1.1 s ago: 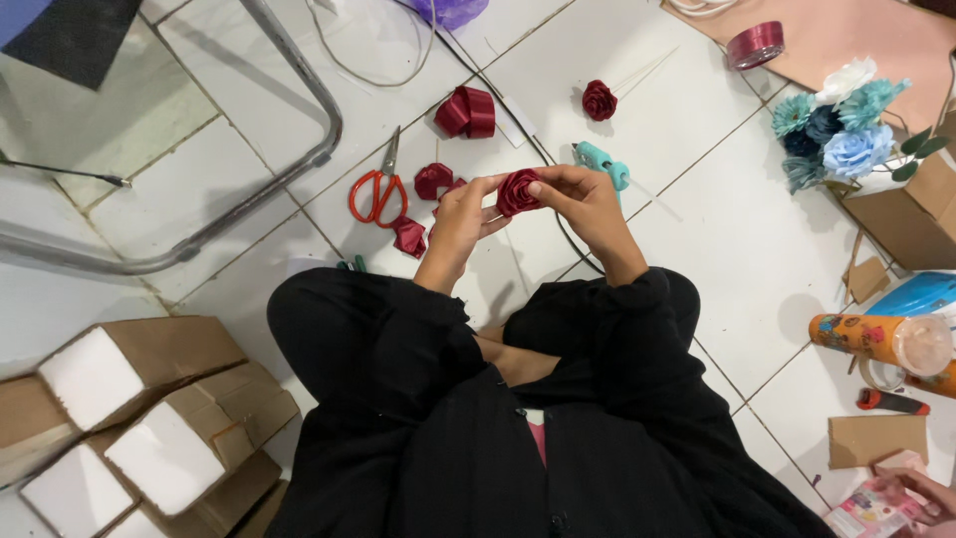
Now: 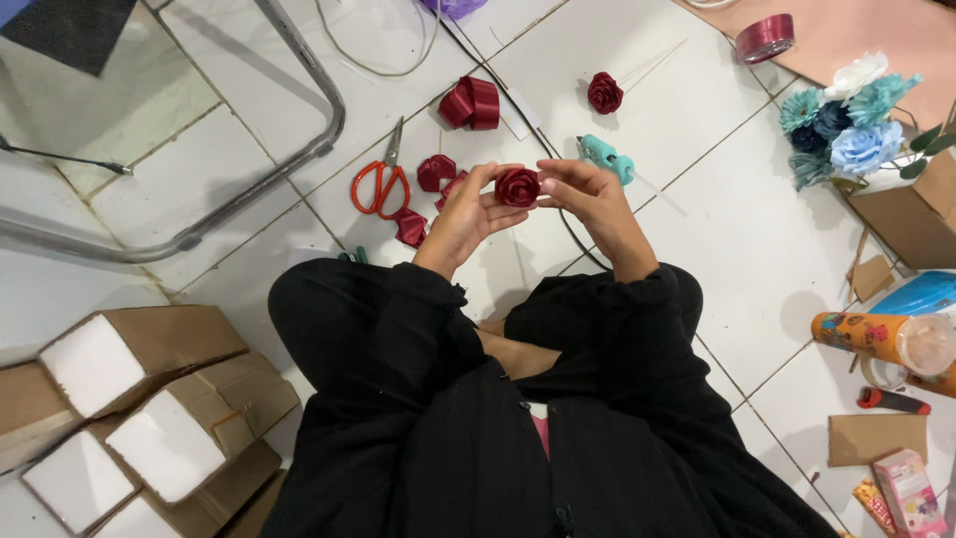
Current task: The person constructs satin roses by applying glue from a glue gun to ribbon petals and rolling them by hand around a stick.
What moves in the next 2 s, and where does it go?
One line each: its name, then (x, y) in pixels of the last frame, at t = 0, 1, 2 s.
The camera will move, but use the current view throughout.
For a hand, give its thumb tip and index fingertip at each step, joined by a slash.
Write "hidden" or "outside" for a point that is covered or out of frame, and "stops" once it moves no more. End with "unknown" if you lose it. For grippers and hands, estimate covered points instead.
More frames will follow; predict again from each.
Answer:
dark red satin rose on a stick: (517, 187) (512, 188) (529, 142)
left hand: (495, 159)/(521, 165) (500, 154)/(527, 177) (449, 171)/(441, 170)
right hand: (543, 184)/(538, 162) (538, 201)/(535, 173) (525, 155)/(534, 131)

